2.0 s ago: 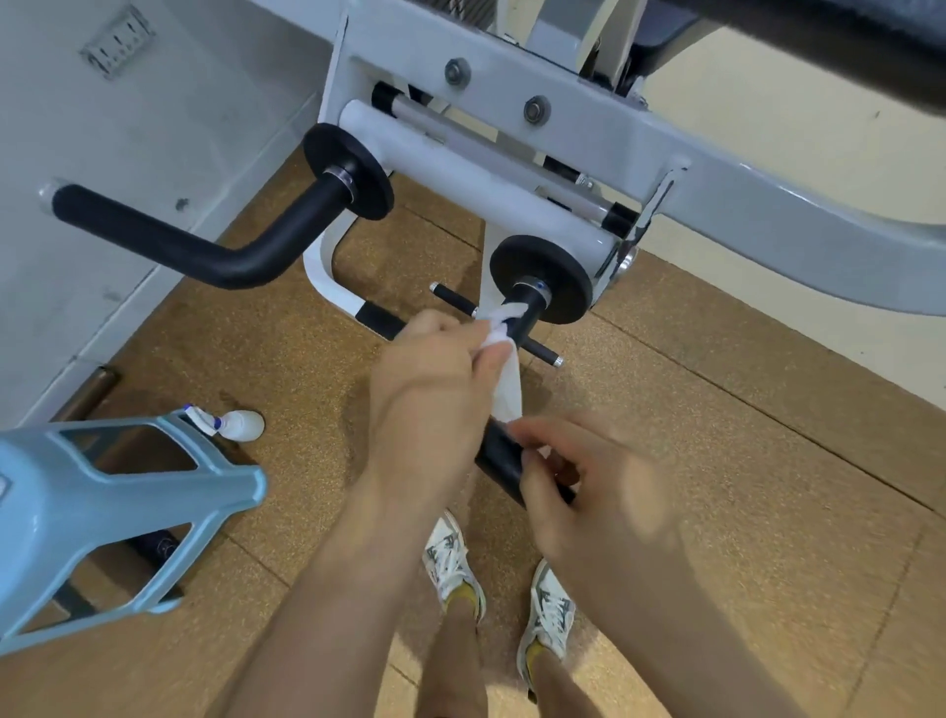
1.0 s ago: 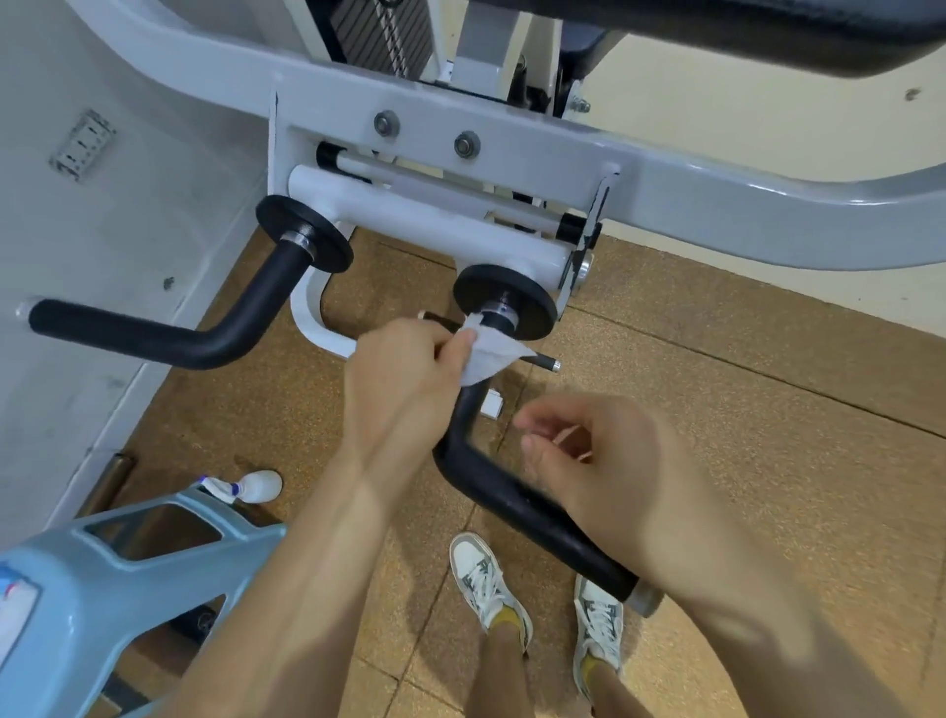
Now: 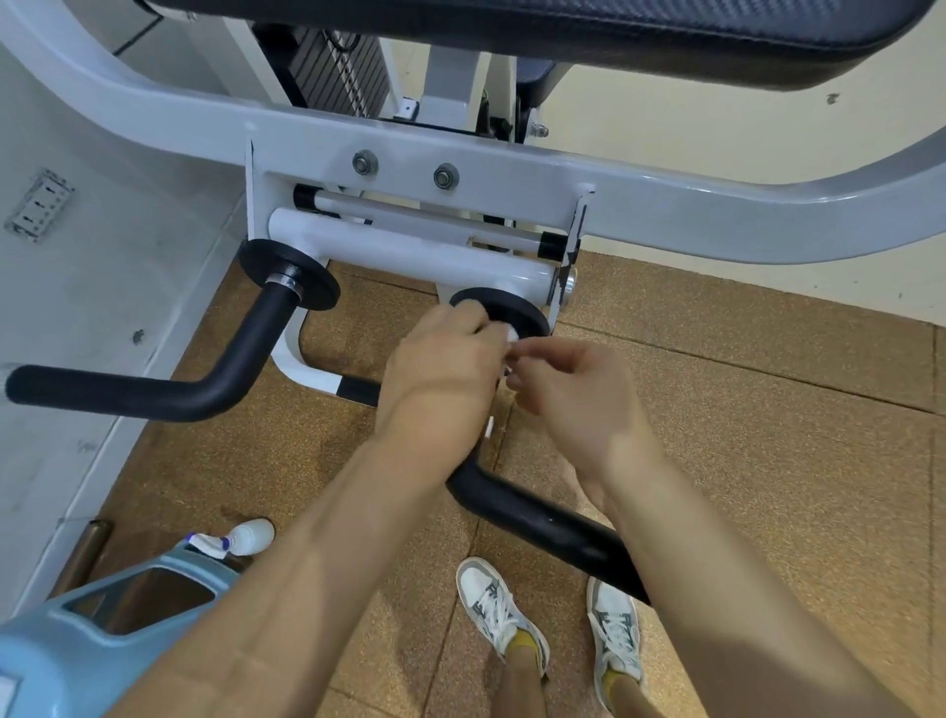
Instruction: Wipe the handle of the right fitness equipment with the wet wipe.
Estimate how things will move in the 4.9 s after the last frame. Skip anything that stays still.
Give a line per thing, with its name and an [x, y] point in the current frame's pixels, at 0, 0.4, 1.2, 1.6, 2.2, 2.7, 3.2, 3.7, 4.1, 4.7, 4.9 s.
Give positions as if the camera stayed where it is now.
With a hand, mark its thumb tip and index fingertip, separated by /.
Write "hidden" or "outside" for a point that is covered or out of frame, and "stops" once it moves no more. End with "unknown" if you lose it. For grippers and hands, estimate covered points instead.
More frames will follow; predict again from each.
white wet wipe: [508, 338] [493, 350] [500, 366] [499, 377] [501, 374] [490, 442] [559, 505] [589, 488] [616, 505] outside [601, 623]
left hand: [486, 361]/[487, 352] [478, 358]/[506, 316] [442, 375]/[481, 354] [444, 390]/[479, 365] [460, 416]/[482, 380] [465, 463]/[482, 425] [494, 517]/[520, 468] [565, 514]/[571, 460] [608, 553]/[611, 484] [668, 692]/outside [619, 640]/[612, 625]
right hand: [518, 357]/[488, 356] [506, 332]/[499, 341] [512, 353]/[498, 355] [508, 373]/[492, 377] [511, 393]/[501, 391] [497, 457]/[498, 470] [573, 526]/[562, 541] [600, 520]/[611, 533] [613, 536]/[601, 549] [717, 716]/[685, 694] [676, 583]/[650, 577]

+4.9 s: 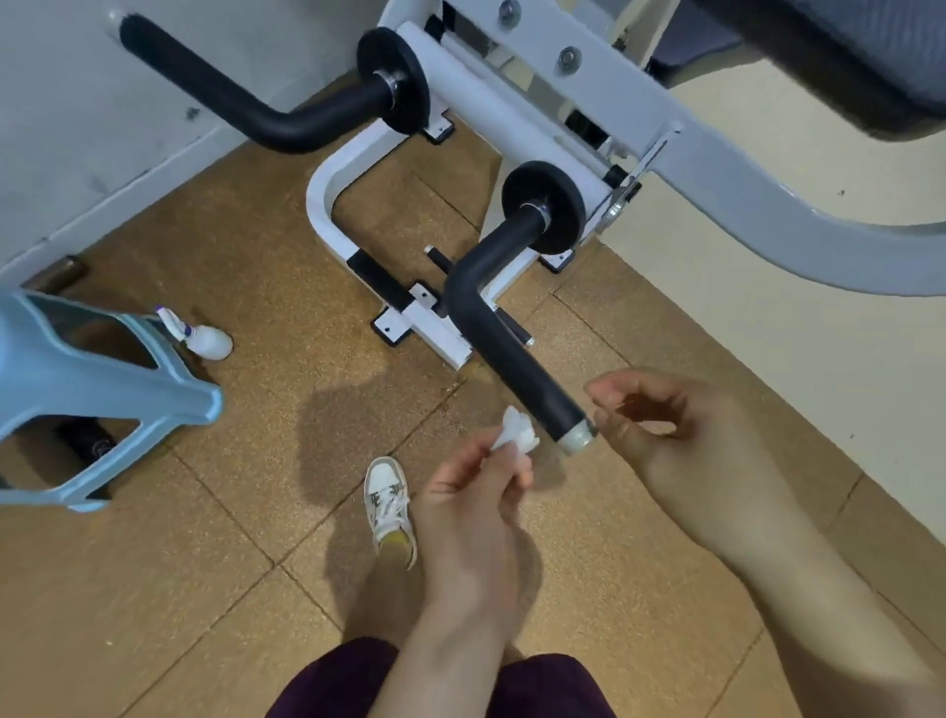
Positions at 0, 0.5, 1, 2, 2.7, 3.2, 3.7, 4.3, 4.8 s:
white wet wipe: [516, 431] [538, 423] [510, 393] [457, 330] [447, 262] [521, 207] [525, 196] [530, 190] [548, 198]
left hand: [522, 448]/[523, 434] [557, 427]/[537, 416] [519, 395]/[524, 402] [472, 345]/[455, 321] [453, 258]/[451, 236] [527, 192]/[525, 190] [525, 196]/[520, 191] [541, 170]/[520, 181] [543, 177]/[543, 178]
right hand: [591, 411]/[576, 393] [555, 413]/[562, 405] [554, 401]/[553, 388] [489, 319]/[476, 298] [500, 267]/[504, 223] [511, 271]/[511, 227] [551, 245]/[565, 195] [570, 257]/[578, 225] [565, 267]/[574, 225]

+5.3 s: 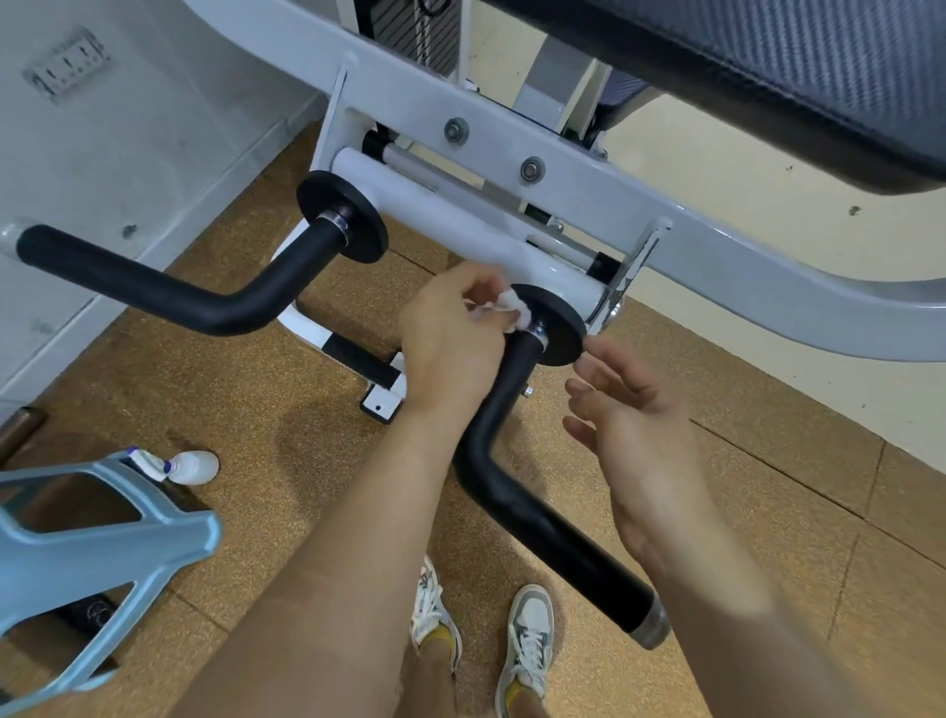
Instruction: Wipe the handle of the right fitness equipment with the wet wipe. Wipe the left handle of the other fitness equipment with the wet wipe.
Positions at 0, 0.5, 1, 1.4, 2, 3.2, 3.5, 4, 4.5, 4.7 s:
white wet wipe: [510, 308] [499, 333] [850, 536] hidden hidden hidden hidden hidden hidden hidden
left hand: [513, 309]/[511, 294] [503, 340]/[498, 347] [835, 494]/[915, 459] unknown
right hand: [574, 402]/[580, 335] [578, 400]/[584, 346] outside/[878, 431] unknown

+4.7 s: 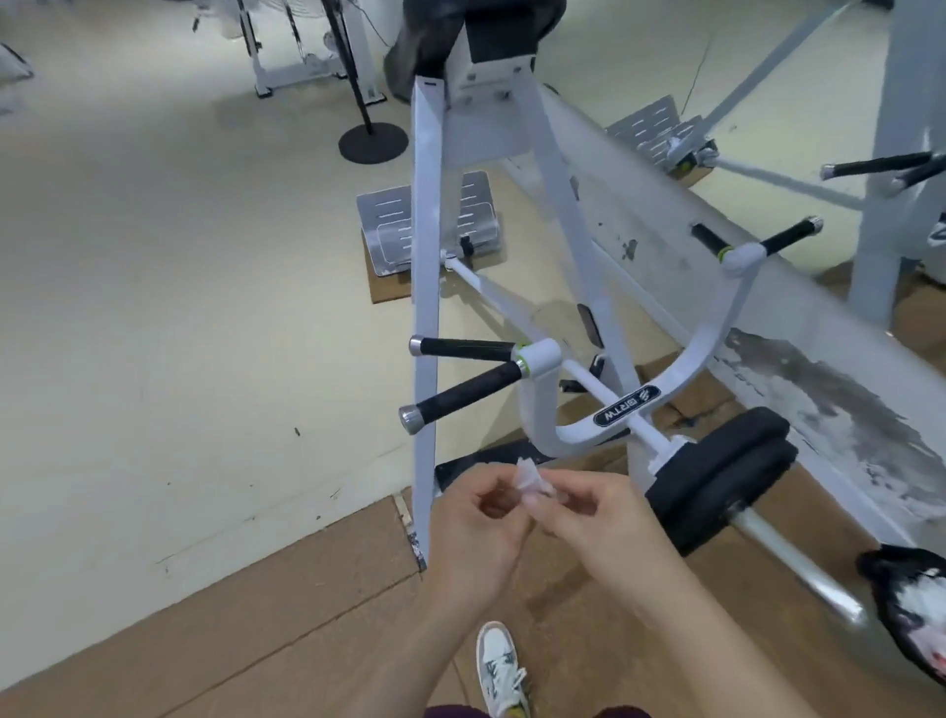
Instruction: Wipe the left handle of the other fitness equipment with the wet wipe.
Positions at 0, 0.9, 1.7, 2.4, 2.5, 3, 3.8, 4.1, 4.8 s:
white wet wipe: [532, 480] [402, 404] [422, 413] [436, 392] [438, 389] [440, 395] [447, 378] [462, 394] [448, 393]
left hand: [548, 495]/[549, 485] [407, 418]/[398, 402] [408, 405]/[407, 387] [418, 412]/[409, 388] [422, 410]/[416, 391] [449, 393]/[441, 395] [442, 387]/[453, 383] [449, 402]/[449, 390] [445, 406]/[438, 383]
right hand: [522, 492]/[503, 481] [406, 401]/[402, 402] [428, 412]/[425, 423] unknown

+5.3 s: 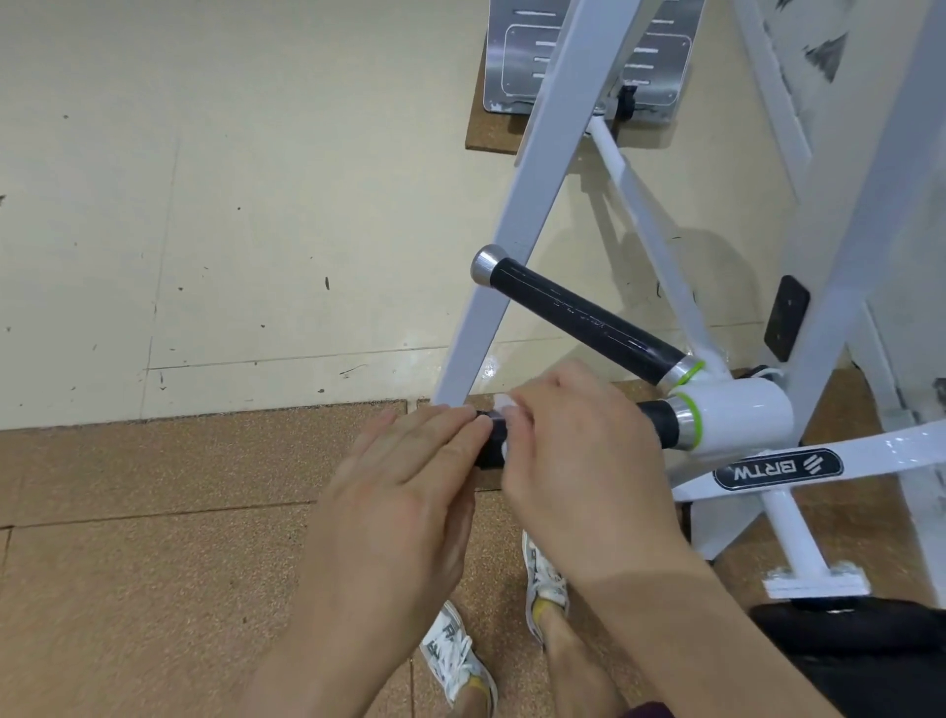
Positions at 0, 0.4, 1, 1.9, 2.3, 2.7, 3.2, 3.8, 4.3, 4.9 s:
white wet wipe: [504, 406] [521, 424] [579, 411] [646, 398] [674, 402] [686, 414] [641, 406] [555, 400] [522, 403] [458, 414]
left hand: [474, 473]/[488, 421] [486, 453]/[492, 422] [497, 461]/[518, 421] [641, 458]/[638, 392] [665, 365]/[631, 410] [689, 366]/[630, 395] [669, 385]/[622, 400] [554, 402]/[537, 430] [459, 377]/[470, 377] [426, 409]/[419, 422]
right hand: [516, 423]/[512, 430] [540, 422]/[524, 404] [619, 429]/[593, 414] [638, 398]/[614, 376] [715, 404]/[690, 387] [714, 416]/[684, 394] [699, 407]/[666, 391] [635, 399]/[597, 386] [519, 414]/[510, 409] [448, 419]/[442, 421]

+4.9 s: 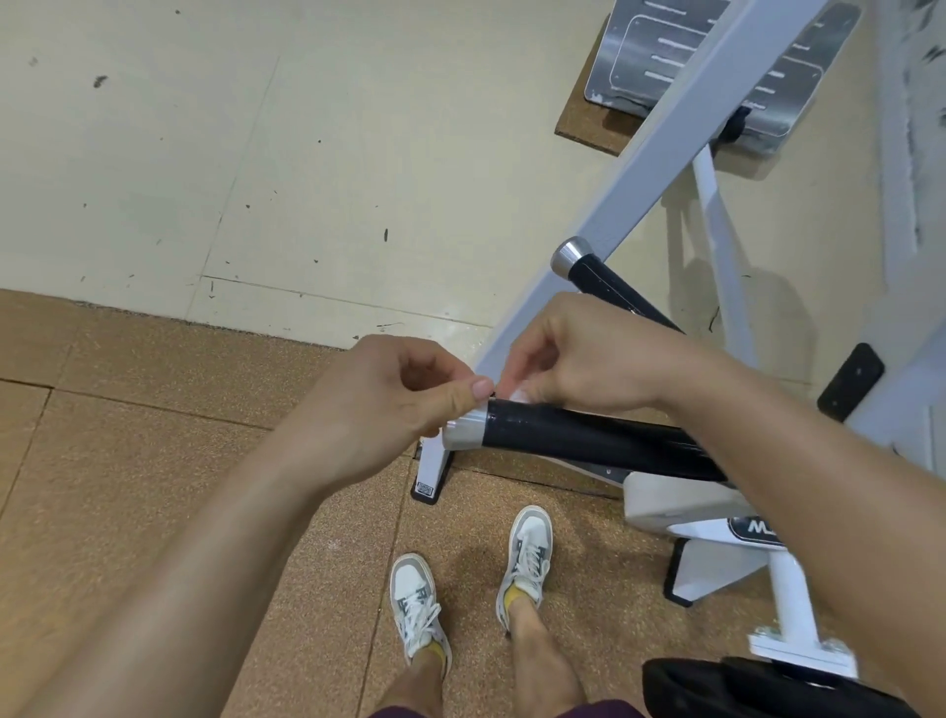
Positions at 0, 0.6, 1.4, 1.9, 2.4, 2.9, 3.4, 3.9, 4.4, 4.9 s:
white wet wipe: [519, 397] [472, 518] [521, 469] [508, 461] [599, 473] [617, 480] [697, 489] [699, 487] [716, 505] [729, 503]
left hand: [507, 384]/[485, 394] [469, 411]/[484, 397] [468, 418]/[488, 393] [476, 445]/[505, 402] [533, 474]/[550, 449] [582, 484]/[600, 464] [618, 497]/[631, 484] [618, 505]/[639, 503] [676, 537]/[681, 531] [750, 500]/[772, 481]
right hand: [508, 399]/[502, 399] [459, 521]/[477, 514] [499, 457]/[500, 437] [490, 459]/[464, 456] [593, 476]/[571, 465] [617, 475]/[602, 471] [699, 478]/[700, 464] [700, 476]/[702, 471] [730, 503]/[738, 496] [748, 492]/[767, 507]

